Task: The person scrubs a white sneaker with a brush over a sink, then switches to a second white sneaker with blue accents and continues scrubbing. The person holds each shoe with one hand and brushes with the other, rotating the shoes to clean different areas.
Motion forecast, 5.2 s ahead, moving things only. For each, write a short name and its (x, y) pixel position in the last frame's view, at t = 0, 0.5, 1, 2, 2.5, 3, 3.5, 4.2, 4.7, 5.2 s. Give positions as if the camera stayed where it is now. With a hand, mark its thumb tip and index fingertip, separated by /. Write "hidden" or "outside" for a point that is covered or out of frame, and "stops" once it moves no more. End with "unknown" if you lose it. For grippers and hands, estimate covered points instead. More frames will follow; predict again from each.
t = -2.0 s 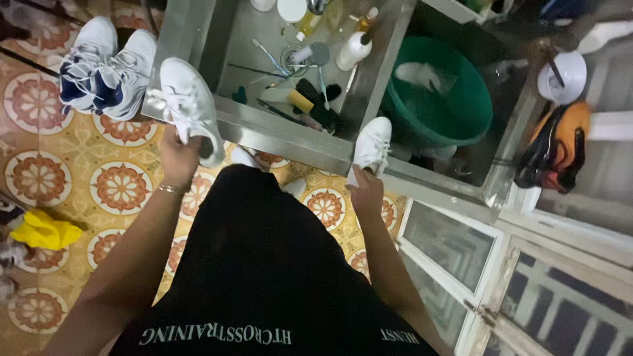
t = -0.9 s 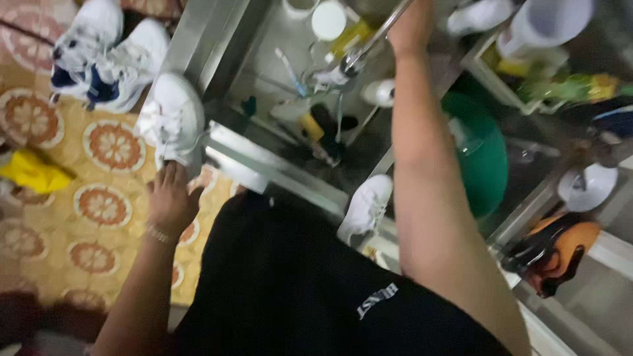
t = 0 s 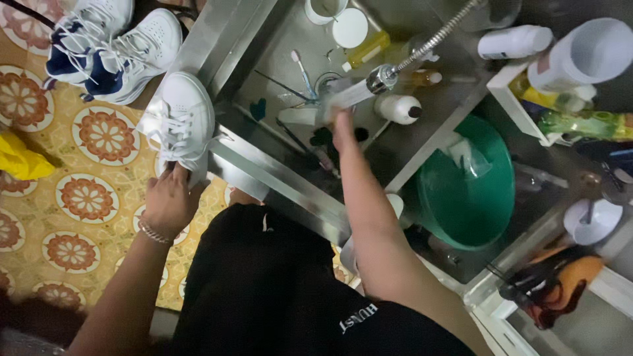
white sneaker: (186, 129) (201, 174) (189, 212) (148, 268) (172, 273) (189, 258) (200, 233) (195, 251) (204, 237) (186, 246)
wooden scrub brush: (331, 107) (362, 90) (359, 75) (189, 214) (165, 240) (194, 220) (180, 249) (202, 204) (187, 238) (339, 114)
left hand: (211, 187)/(186, 170) (205, 215)/(189, 193) (198, 293)/(173, 231) (153, 309)/(164, 264) (169, 297)/(168, 263) (192, 287)/(191, 255) (191, 293)/(194, 252) (193, 293)/(191, 266) (198, 289)/(192, 255) (178, 310)/(192, 266)
right hand: (331, 106)/(335, 99) (378, 82)/(366, 78) (368, 72)/(354, 64) (167, 225)/(185, 217) (136, 241)/(169, 235) (174, 230)/(194, 233) (167, 233)/(188, 234) (174, 217)/(192, 204) (167, 243)/(190, 241) (345, 112)/(349, 96)

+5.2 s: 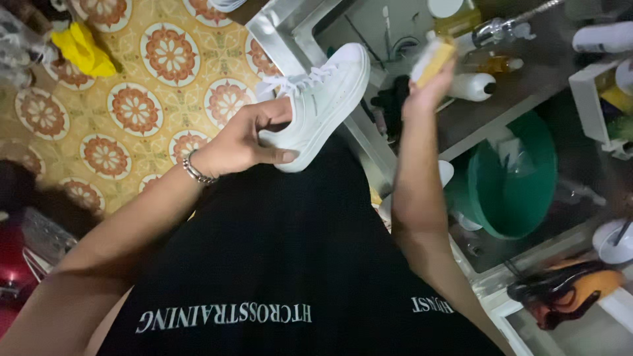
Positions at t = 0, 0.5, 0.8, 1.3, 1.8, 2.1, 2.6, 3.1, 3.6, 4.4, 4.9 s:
white sneaker: (320, 104) (315, 105) (315, 110) (324, 118) (337, 114) (343, 118) (354, 103) (333, 124) (334, 122) (331, 123) (345, 103)
wooden scrub brush: (433, 61) (459, 45) (456, 40) (462, 46) (449, 58) (369, 99) (326, 127) (347, 111) (361, 106) (347, 104) (334, 117)
left hand: (298, 158)/(315, 127) (294, 170)/(307, 133) (296, 174)/(308, 136) (305, 172)/(319, 133) (318, 165)/(333, 128) (331, 160)/(349, 111) (327, 159)/(345, 129) (322, 161)/(345, 117) (321, 163)/(344, 117) (319, 168)/(333, 133) (318, 171)/(334, 132)
right hand: (450, 53)/(449, 46) (477, 46)/(462, 35) (469, 37)/(457, 22) (477, 46)/(467, 29) (454, 64)/(450, 53) (377, 104)/(392, 76) (334, 135)/(333, 125) (344, 124)/(345, 112) (343, 127)/(340, 118) (337, 122)/(335, 116) (329, 131)/(324, 123)

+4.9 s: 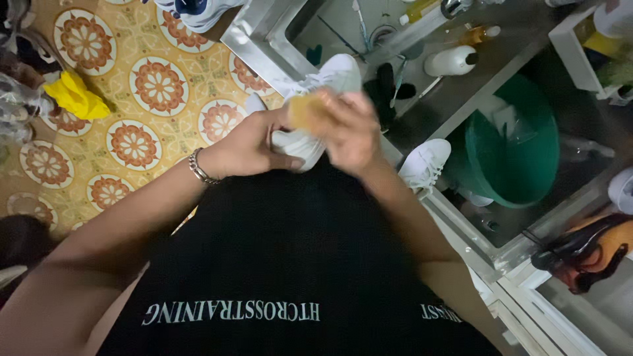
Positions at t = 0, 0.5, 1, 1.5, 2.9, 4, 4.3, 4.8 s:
white sneaker: (318, 97) (319, 99) (314, 102) (312, 99) (312, 116) (303, 120) (298, 117) (282, 105)
wooden scrub brush: (312, 113) (293, 141) (317, 110) (422, 63) (427, 66) (332, 109) (324, 112) (298, 146)
left hand: (304, 166)/(313, 127) (304, 162)/(309, 125) (304, 157)/(313, 122) (299, 153)/(309, 105) (300, 143)/(304, 115) (312, 153)/(302, 143) (308, 152)/(308, 140) (302, 150)/(296, 144)
right hand: (310, 127)/(302, 120) (307, 142)/(303, 130) (320, 119)/(313, 114) (432, 55)/(428, 49) (431, 73)/(429, 64) (330, 98)/(329, 99) (322, 95)/(321, 106) (291, 123)/(295, 131)

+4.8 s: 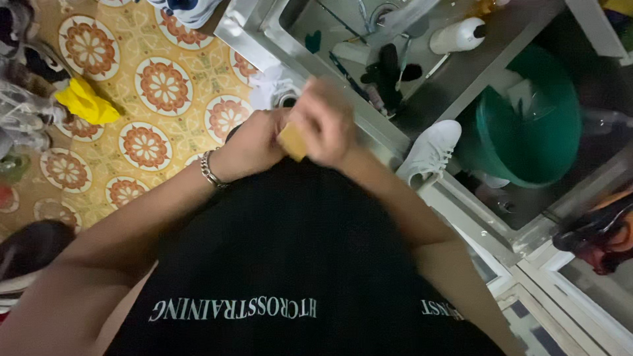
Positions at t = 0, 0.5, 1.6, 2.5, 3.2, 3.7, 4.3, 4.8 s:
white sneaker: (279, 99) (278, 97) (263, 106) (290, 161) (289, 156) (322, 122) (369, 148) (373, 158)
wooden scrub brush: (296, 139) (286, 154) (424, 5) (338, 118) (333, 132) (389, 76) (377, 113) (378, 128)
left hand: (303, 143)/(296, 137) (299, 147)/(291, 142) (274, 141)/(253, 132) (337, 147)/(307, 134) (292, 66)/(344, 144) (306, 5)/(356, 92) (353, 132)/(365, 122) (374, 147)/(391, 120)
right hand: (286, 117)/(292, 125) (291, 111)/(297, 122) (434, 2)/outside (341, 86)/(349, 95) (336, 112)/(347, 120) (404, 39)/(412, 57) (382, 78)/(395, 97) (402, 84)/(409, 105)

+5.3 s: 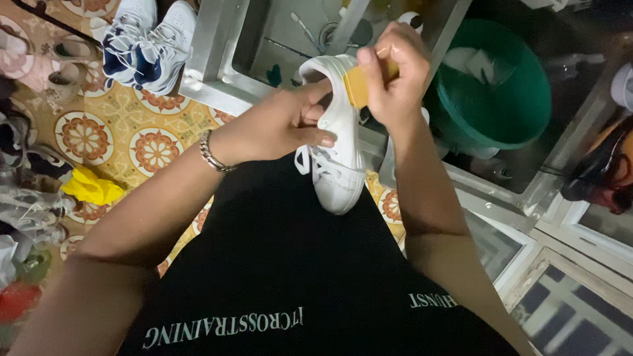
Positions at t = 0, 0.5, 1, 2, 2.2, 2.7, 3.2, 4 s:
white sneaker: (336, 136) (336, 148) (340, 154) (259, 75) (230, 83) (238, 125) (287, 136) (283, 159)
wooden scrub brush: (364, 81) (334, 121) (324, 137) (358, 20) (354, 1) (366, 29) (330, 91) (300, 140)
left hand: (332, 146)/(290, 132) (332, 142)/(336, 118) (329, 135)/(346, 93) (265, 90)/(253, 78) (241, 88)/(223, 83) (234, 110)/(233, 116) (306, 142)/(271, 139) (327, 155)/(324, 119)
right hand: (351, 67)/(363, 80) (326, 91)/(340, 109) (325, 87)/(340, 104) (363, 12)/(357, 19) outside (374, 31)/(365, 22) (342, 52)/(335, 54) (301, 91)/(321, 100)

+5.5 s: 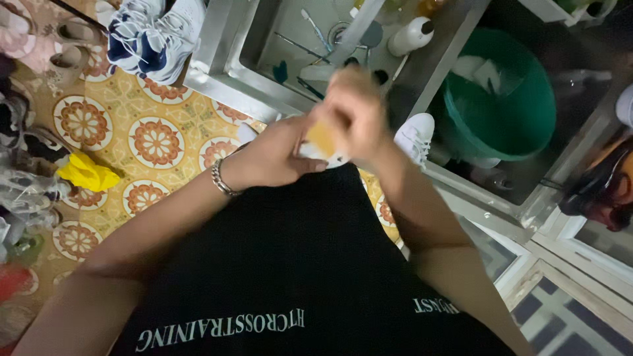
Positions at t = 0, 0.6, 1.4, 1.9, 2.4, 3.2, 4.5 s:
white sneaker: (318, 153) (327, 140) (316, 103) (285, 138) (295, 136) (305, 145) (286, 103)
wooden scrub brush: (325, 134) (346, 104) (382, 41) (370, 18) (309, 135) (328, 138) (375, 14)
left hand: (312, 166)/(323, 142) (327, 162)/(321, 133) (318, 135)/(317, 113) (287, 150)/(278, 152) (325, 156)/(308, 151) (319, 163)/(314, 143) (292, 156)/(278, 158)
right hand: (313, 112)/(332, 122) (337, 87)/(346, 104) (400, 29)/(378, 26) (381, 12)/(365, 3) (316, 105)/(320, 114) (340, 106)/(336, 124) (385, 9)/(373, 4)

